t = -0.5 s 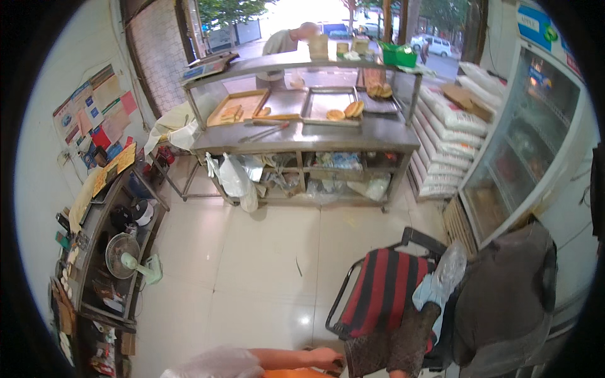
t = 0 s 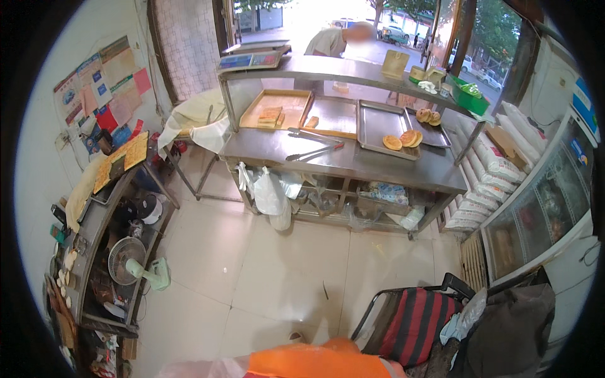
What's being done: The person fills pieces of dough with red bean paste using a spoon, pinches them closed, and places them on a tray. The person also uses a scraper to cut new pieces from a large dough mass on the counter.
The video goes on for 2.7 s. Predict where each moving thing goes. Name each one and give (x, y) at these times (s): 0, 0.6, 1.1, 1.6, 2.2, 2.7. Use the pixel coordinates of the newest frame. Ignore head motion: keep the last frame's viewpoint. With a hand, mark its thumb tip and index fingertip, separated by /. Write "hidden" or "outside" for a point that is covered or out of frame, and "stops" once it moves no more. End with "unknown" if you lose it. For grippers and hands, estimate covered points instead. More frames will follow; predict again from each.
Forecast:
clear plastic bag: hidden hidden (263, 197) (278, 136) (281, 132) (280, 143)
left hand: (264, 346)/(266, 335) (239, 242)/(240, 232) (244, 210)/(246, 202) (270, 143)/(271, 141) (276, 138)/(275, 133) (265, 144)/(269, 133)
right hand: (358, 336)/(361, 333) (277, 212)/(281, 213) (251, 207)/(259, 209) (269, 142)/(272, 148) (294, 126)/(294, 120) (293, 140)/(293, 141)

